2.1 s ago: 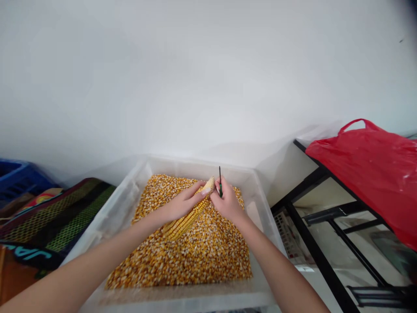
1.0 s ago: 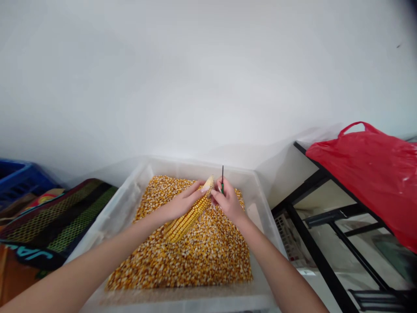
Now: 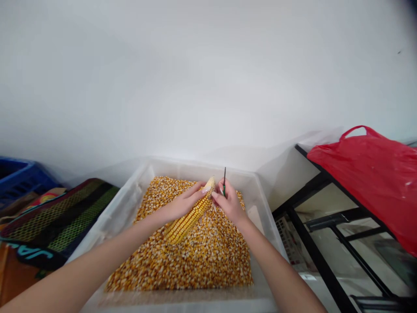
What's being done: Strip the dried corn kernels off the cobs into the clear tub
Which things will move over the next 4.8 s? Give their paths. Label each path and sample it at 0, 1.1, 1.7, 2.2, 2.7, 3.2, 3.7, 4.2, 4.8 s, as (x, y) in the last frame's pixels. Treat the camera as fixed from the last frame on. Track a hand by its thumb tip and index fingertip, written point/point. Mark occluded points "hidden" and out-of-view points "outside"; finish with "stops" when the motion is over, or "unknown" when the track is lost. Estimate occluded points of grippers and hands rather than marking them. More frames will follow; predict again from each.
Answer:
dried yellow corn cob: (189, 216) (189, 216) (189, 216) (189, 216) (188, 216) (187, 212) (183, 208) (185, 207) (198, 201)
small green-handled screwdriver: (224, 184) (225, 183) (222, 185) (220, 186) (234, 178) (234, 180) (233, 180) (202, 197) (213, 201)
left hand: (205, 191)/(211, 182) (206, 191)/(210, 182) (207, 189)/(210, 188) (206, 187)/(210, 189) (204, 182)/(211, 201) (197, 177)/(205, 186) (189, 172)/(198, 174) (186, 171)/(196, 167) (189, 173)/(197, 163)
right hand: (213, 195)/(221, 194) (214, 194)/(221, 192) (212, 195)/(218, 193) (213, 195)/(217, 194) (224, 181)/(230, 185) (220, 183)/(229, 188) (222, 185)/(230, 188) (187, 213)/(194, 193) (192, 216)/(206, 201)

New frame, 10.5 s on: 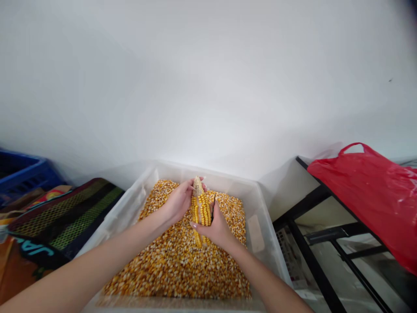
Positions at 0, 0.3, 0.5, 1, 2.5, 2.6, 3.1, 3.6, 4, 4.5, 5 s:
dried yellow corn cob: (201, 210) (201, 210) (200, 210) (202, 210) (205, 203) (206, 203) (207, 201) (207, 201) (204, 204) stops
left hand: (195, 187)/(203, 178) (195, 189)/(202, 180) (195, 189)/(201, 182) (193, 186)/(202, 180) (197, 185)/(203, 178) (197, 186)/(203, 179) (199, 187)/(203, 180) (199, 187)/(203, 182) (195, 190)/(198, 185) (193, 189)/(197, 189) (192, 190)/(197, 190)
right hand: (193, 227)/(205, 208) (193, 228)/(205, 209) (192, 229)/(205, 209) (193, 228)/(205, 208) (201, 219)/(211, 208) (203, 218)/(212, 208) (207, 217)/(213, 204) (207, 217)/(213, 205) (206, 219)/(212, 206) stops

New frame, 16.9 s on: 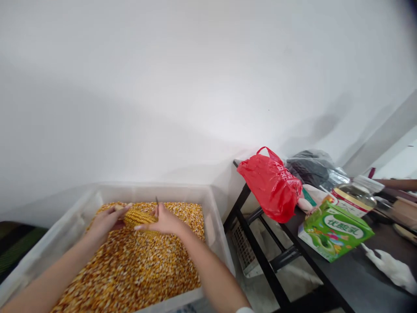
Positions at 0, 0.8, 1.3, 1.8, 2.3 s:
dried yellow corn cob: (139, 219) (140, 226) (141, 225) (145, 224) (142, 231)
small green-handled screwdriver: (158, 209) (153, 218) (153, 220) (156, 214) (154, 218)
right hand: (140, 229)/(154, 210) (136, 237)/(140, 220) (134, 243)/(143, 221) (144, 221)/(141, 217) (136, 223)/(143, 218)

